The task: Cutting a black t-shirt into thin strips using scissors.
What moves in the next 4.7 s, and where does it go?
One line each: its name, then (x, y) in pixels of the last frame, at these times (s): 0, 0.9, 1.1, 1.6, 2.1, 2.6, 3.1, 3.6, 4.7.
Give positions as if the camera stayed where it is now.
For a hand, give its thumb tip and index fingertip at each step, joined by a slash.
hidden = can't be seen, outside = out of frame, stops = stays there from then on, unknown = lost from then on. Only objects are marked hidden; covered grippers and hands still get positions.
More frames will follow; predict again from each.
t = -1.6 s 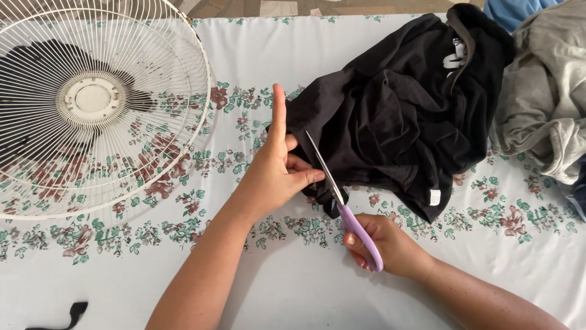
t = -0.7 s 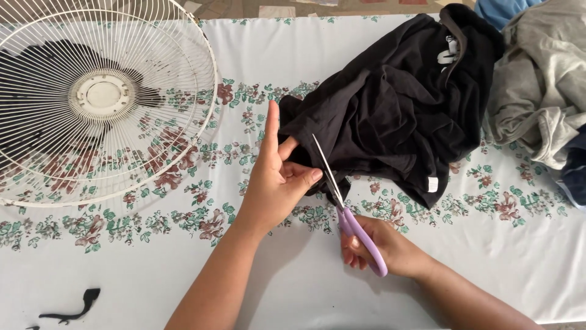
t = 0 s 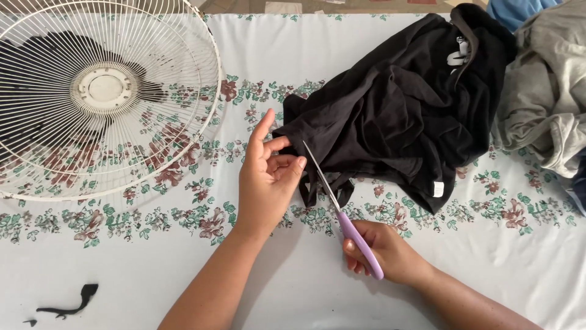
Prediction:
left hand: (302, 161)/(269, 113) (311, 168)/(301, 134) (314, 173)/(303, 126) (318, 173)/(298, 121) (311, 170)/(295, 124) (309, 164)/(298, 123) (317, 175)/(300, 121) (310, 169)/(295, 121) (315, 179)/(296, 119)
right hand: (341, 239)/(348, 252) (347, 241)/(353, 256) (356, 244)/(355, 256) (347, 245)/(356, 257) (344, 244)/(354, 256) (342, 243)/(351, 255) (348, 243)/(355, 254) (343, 242)/(357, 255) (345, 248)/(356, 259)

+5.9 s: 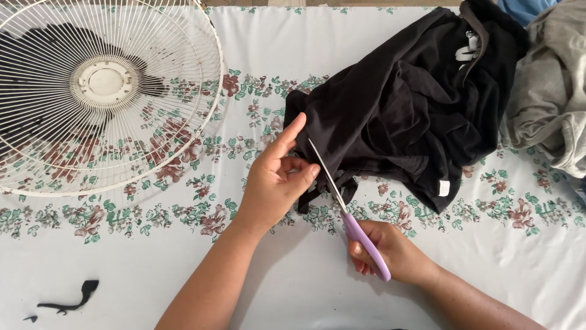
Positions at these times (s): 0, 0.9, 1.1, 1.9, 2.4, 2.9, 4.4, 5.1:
left hand: (319, 170)/(303, 116) (322, 174)/(293, 106) (321, 174)/(286, 103) (321, 173)/(281, 101) (317, 173)/(292, 108) (302, 153)/(285, 108) (314, 169)/(308, 127) (326, 170)/(274, 103)

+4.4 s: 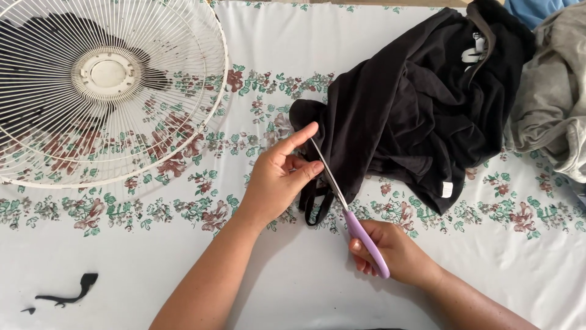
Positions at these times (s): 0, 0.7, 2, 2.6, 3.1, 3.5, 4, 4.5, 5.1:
purple-handled scissors: (346, 210) (353, 209) (353, 207) (338, 223) (343, 214) (346, 215) (347, 210) stops
left hand: (320, 167)/(316, 125) (333, 169)/(283, 99) (334, 174)/(294, 107) (288, 136)/(292, 112) (303, 159)/(271, 90) (314, 170)/(278, 92) (321, 175)/(285, 96) (320, 177)/(298, 102) (314, 160)/(279, 96)
right hand: (348, 239)/(357, 254) (354, 238)/(360, 249) (352, 236)/(362, 251) (343, 253)/(353, 262) (346, 247)/(352, 254) (346, 245)/(354, 254) (346, 241)/(358, 253) stops

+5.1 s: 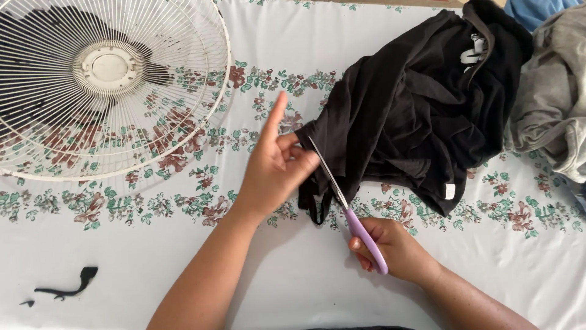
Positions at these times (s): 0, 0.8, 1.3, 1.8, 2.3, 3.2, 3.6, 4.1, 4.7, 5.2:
purple-handled scissors: (347, 208) (353, 208) (350, 205) (353, 204) (350, 211) (349, 59) outside (426, 3) (345, 5) (493, 30)
black t-shirt: (421, 110) (421, 111) (422, 110) (424, 109) (421, 99) (409, 105) (394, 103) (398, 110) (359, 98) (360, 78)
left hand: (315, 158)/(281, 94) (329, 171)/(291, 98) (327, 164)/(285, 95) (335, 171)/(296, 100) (298, 136)/(249, 82) (258, 131)/(233, 121) (259, 130)/(249, 114) (343, 224)/(349, 225) (327, 199)/(330, 200) (309, 170)/(315, 160)
right hand: (346, 239)/(356, 252) (352, 238)/(362, 252) (351, 237)/(357, 249) (353, 235)/(361, 249) (350, 241)/(358, 251) (328, 102)/(348, 95) (292, 42)/(304, 31) (380, 46)/(397, 50) (310, 46)/(313, 41) (452, 76)/(460, 67)

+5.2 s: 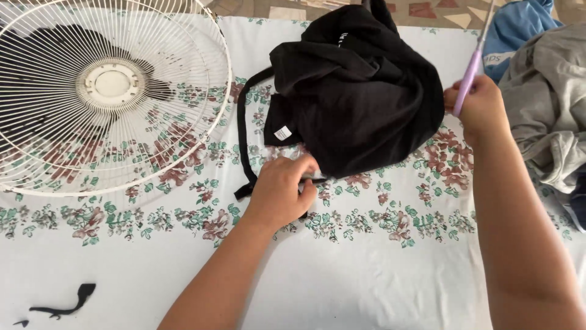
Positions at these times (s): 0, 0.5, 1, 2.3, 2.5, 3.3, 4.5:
purple-handled scissors: (478, 52) (371, 157) (377, 174) (362, 206) (356, 210) (353, 217) (349, 211)
left hand: (308, 181)/(314, 172) (336, 187)/(327, 185) (343, 177)/(345, 179) (306, 152)/(308, 134) (312, 156)/(304, 124) (316, 173)/(309, 122) (324, 174)/(311, 123)
right hand: (442, 93)/(449, 85) (361, 196)/(361, 179) (350, 208)/(359, 197) (377, 240)/(354, 244) (373, 242)/(352, 247) (367, 247)/(364, 258) (353, 240)/(363, 255)

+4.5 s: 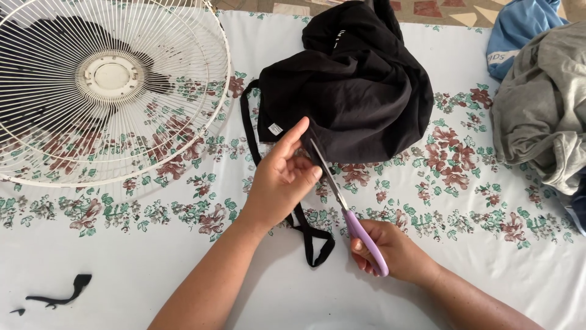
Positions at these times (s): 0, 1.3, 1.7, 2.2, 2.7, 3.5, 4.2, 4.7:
left hand: (320, 172)/(307, 120) (319, 169)/(300, 120) (321, 171)/(300, 118) (312, 163)/(291, 111) (317, 167)/(295, 112) (321, 173)/(294, 113) (323, 174)/(296, 111) (307, 156)/(284, 106)

